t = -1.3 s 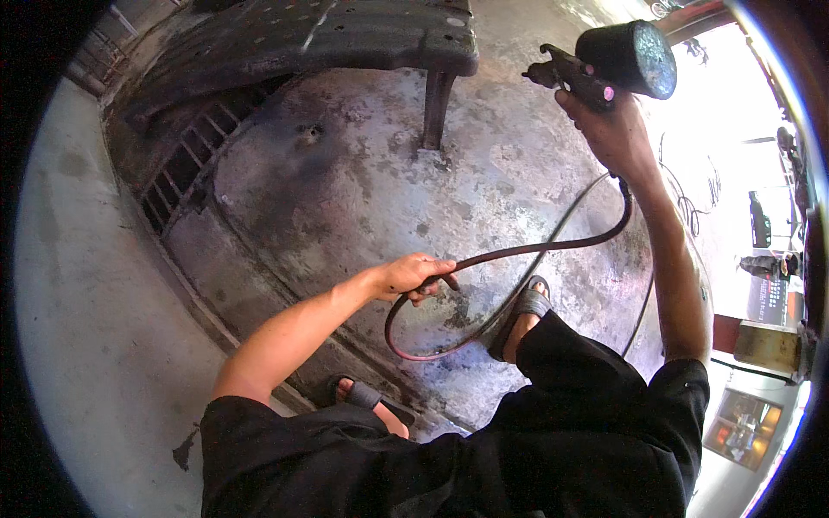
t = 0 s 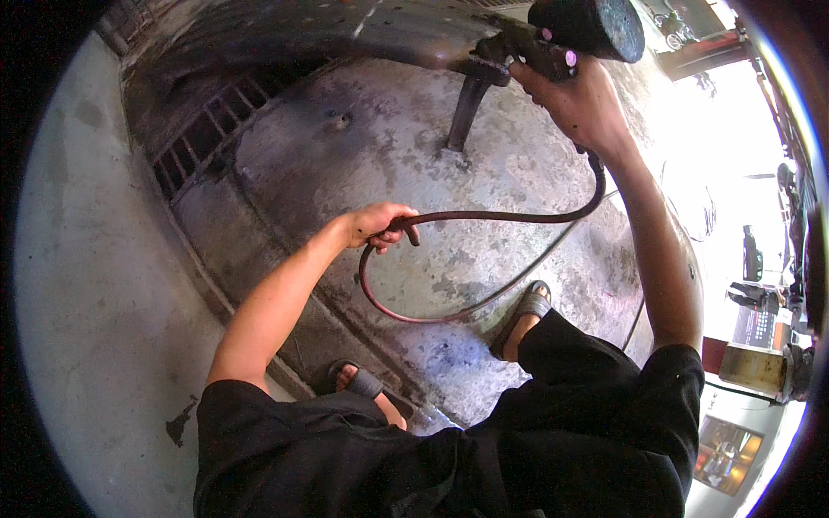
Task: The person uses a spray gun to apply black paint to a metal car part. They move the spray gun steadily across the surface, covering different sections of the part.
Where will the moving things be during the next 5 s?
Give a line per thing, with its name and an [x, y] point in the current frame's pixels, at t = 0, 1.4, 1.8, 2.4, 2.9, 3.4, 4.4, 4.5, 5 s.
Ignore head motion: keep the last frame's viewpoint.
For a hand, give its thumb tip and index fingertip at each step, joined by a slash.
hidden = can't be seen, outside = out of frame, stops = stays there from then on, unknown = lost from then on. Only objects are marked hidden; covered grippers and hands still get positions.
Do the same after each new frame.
black spray gun with paint cup: [560, 47] [561, 108] [545, 127] [537, 134] [536, 128] [585, 85] [546, 121] [542, 126] [561, 81]
dark red air hose: [386, 233] [396, 248] [395, 253] [395, 254] [395, 251] [405, 238] [396, 245] [396, 246] [394, 234]
left hand: [413, 211]/[412, 237] [435, 228]/[427, 255] [434, 236]/[425, 260] [435, 238]/[424, 260] [436, 234]/[426, 258] [441, 217]/[435, 245] [438, 228]/[428, 252] [440, 229]/[428, 252] [435, 213]/[426, 240]
right hand: [516, 68]/[532, 50] [527, 134]/[539, 113] [521, 155]/[527, 136] [514, 161]/[518, 142] [514, 154]/[517, 139] [547, 109]/[560, 91] [520, 148]/[528, 128] [518, 155]/[523, 135] [527, 105]/[537, 87]

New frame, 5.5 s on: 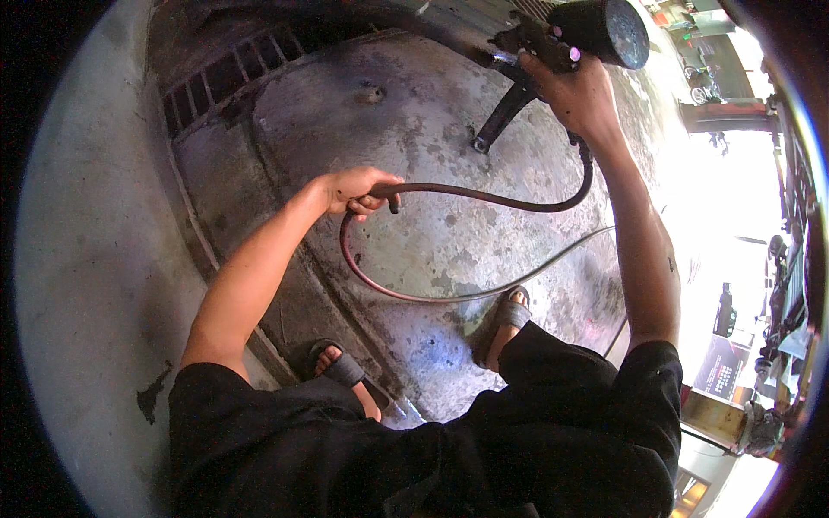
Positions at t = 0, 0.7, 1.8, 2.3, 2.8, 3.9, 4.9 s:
black spray gun with paint cup: [570, 41] [565, 75] [532, 29] [543, 77] [462, 98] [463, 104] [463, 104]
dark red air hose: [365, 197] [368, 199] [348, 182] [362, 236] [371, 270] [377, 282] [380, 286]
left hand: [399, 177]/[394, 202] [409, 183]/[399, 207] [382, 160]/[379, 182] [414, 109]/[418, 125] [406, 112]/[409, 132] [423, 123]/[419, 144] [416, 132]/[422, 145]
right hand: [520, 57]/[536, 46] [528, 89]/[538, 80] [490, 50]/[507, 36] [513, 112]/[517, 92] [446, 147]/[451, 137] [449, 150]/[467, 145] [448, 150]/[462, 147]

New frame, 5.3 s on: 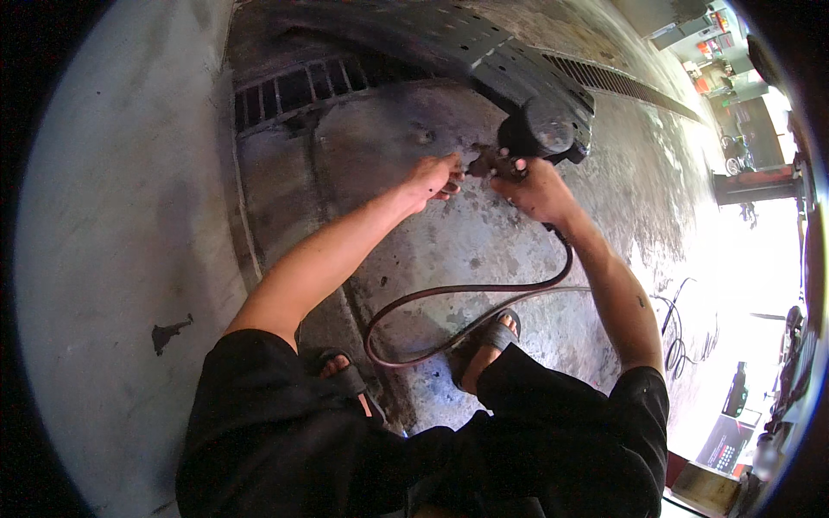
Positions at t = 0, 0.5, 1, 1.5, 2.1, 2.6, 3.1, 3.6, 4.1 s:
black spray gun with paint cup: [518, 146] [569, 79] [551, 57] [563, 62] [569, 49] [551, 35] [531, 43] [507, 49] [436, 61]
dark red air hose: [399, 302] [415, 267] [405, 236] [409, 238] [427, 195] [405, 180] [377, 185] [360, 208] [355, 203]
left hand: [457, 154]/[462, 171] [455, 259]/[461, 252] [434, 229]/[441, 224] [440, 233]/[446, 225] [481, 190]/[472, 194] [441, 169]/[432, 180] [444, 155]/[445, 159] [437, 93]/[446, 109] [384, 88]/[391, 98]
right hand: [496, 182]/[506, 178] [533, 100]/[557, 115] [519, 78]/[536, 84] [530, 85]/[543, 85] [542, 68]/[551, 68] [516, 56]/[527, 55] [504, 61]/[515, 57] [478, 78]/[484, 69] [412, 93]/[418, 82]

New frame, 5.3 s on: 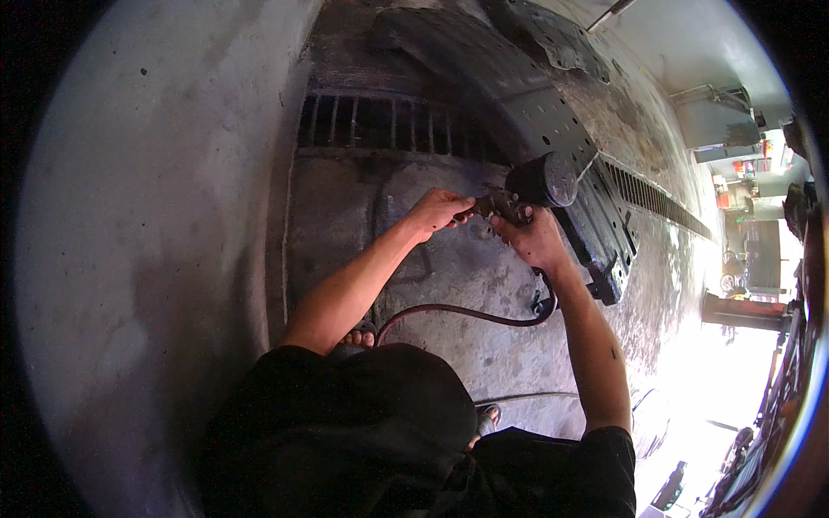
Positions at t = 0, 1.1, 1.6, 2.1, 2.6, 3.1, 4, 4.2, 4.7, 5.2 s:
black spray gun with paint cup: [521, 194] [530, 212] [608, 362] [612, 386] [608, 398] [610, 419] [645, 332] [656, 314] [637, 318] [661, 359]
dark red air hose: [414, 308] [438, 320] [489, 388] [525, 401] [509, 400] [539, 454] [495, 366] [496, 364] [485, 376] [489, 373]
black perforated metal car panel: [528, 117] [528, 117] [528, 117] [587, 201] [583, 203] [544, 219] [548, 198] stops
left hand: [472, 199]/[472, 214] [479, 216]/[481, 227] [501, 300]/[513, 266] [538, 315]/[550, 293] [569, 334]/[572, 309] [605, 354]/[606, 330] [585, 318]/[574, 315] [525, 339]/[521, 331] [497, 360]/[490, 364] [504, 386]/[510, 360]
right hand: [496, 218]/[504, 224] [507, 244]/[514, 236] [585, 376]/[588, 370] [595, 396]/[601, 385] [591, 405]/[596, 396] [590, 424]/[591, 423] [620, 346]/[627, 332] [627, 325]/[633, 312] [610, 327]/[617, 319] [639, 360]/[649, 352]

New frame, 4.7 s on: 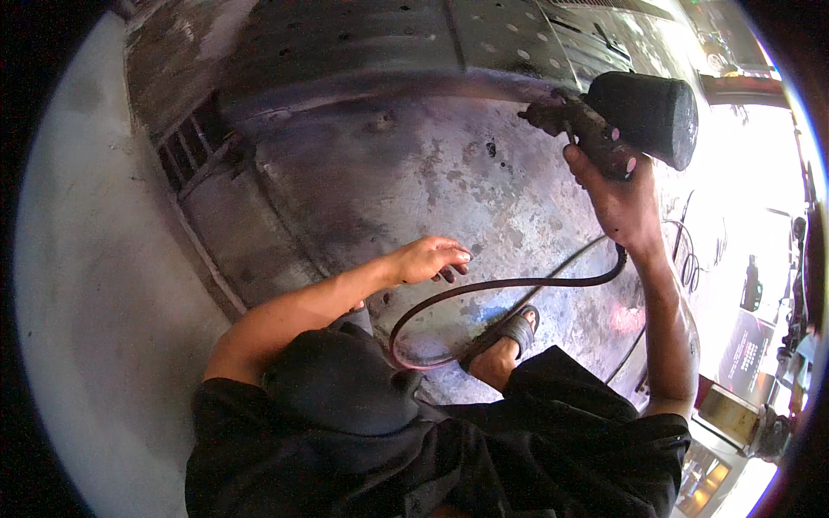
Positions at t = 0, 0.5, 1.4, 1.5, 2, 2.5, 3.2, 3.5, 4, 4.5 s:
black spray gun with paint cup: [609, 124] [682, 170] [668, 142] [670, 142] [688, 174] [634, 173] [669, 151] [653, 136] [597, 107] [616, 147]
dark red air hose: [427, 302] [468, 273] [462, 258] [461, 257] [468, 259] [415, 259] [436, 254] [421, 256] [386, 248] [400, 252]
left hand: [466, 256]/[469, 259] [491, 281]/[492, 241] [492, 267]/[493, 257] [494, 266]/[496, 255] [499, 266]/[505, 255] [445, 258]/[446, 257] [471, 252]/[473, 247] [447, 243]/[451, 236] [404, 229]/[409, 224] [425, 237]/[428, 229]
right hand: [573, 155]/[581, 137] [651, 180]/[660, 163] [634, 160]/[639, 149] [637, 156]/[642, 145] [653, 173]/[659, 175] [592, 191]/[601, 181] [631, 162]/[636, 164] [616, 150]/[621, 152] [552, 140]/[563, 123] [570, 170]/[585, 150]

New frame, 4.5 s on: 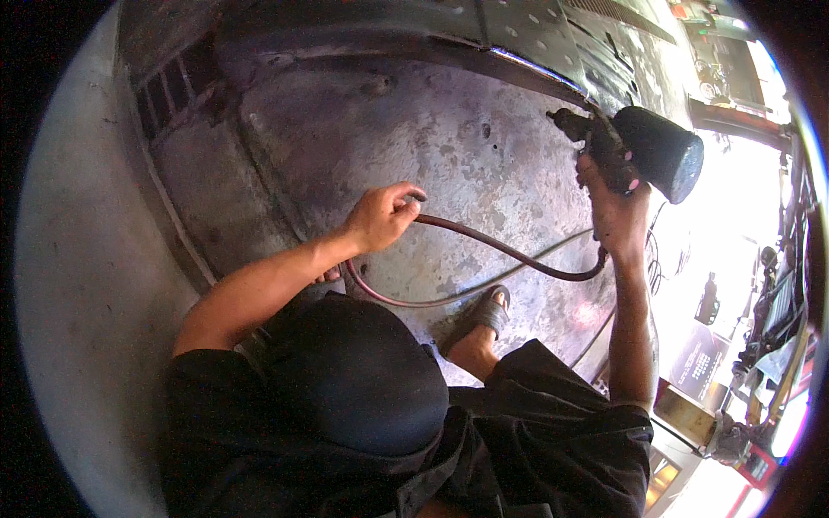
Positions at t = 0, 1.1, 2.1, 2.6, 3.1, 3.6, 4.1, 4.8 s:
black spray gun with paint cup: [627, 148] [537, 76] [544, 35] [495, 62] [371, 63] [439, 83] [378, 81] [394, 43]
dark red air hose: [387, 220] [339, 203] [346, 205] [331, 203] [297, 210] [305, 208] [291, 216] [293, 213]
left hand: [416, 207]/[418, 199] [353, 183]/[357, 182] [362, 188]/[368, 187] [343, 183]/[347, 183] [296, 190]/[305, 196] [310, 190]/[316, 191] [289, 196]/[297, 203] [292, 193]/[301, 196]
right hand: [582, 160]/[595, 145] [484, 115]/[495, 96] [499, 74]/[507, 63] [451, 108]/[460, 93] [324, 133]/[344, 104] [386, 124]/[406, 112] [335, 136]/[355, 114] [339, 103]/[361, 80]

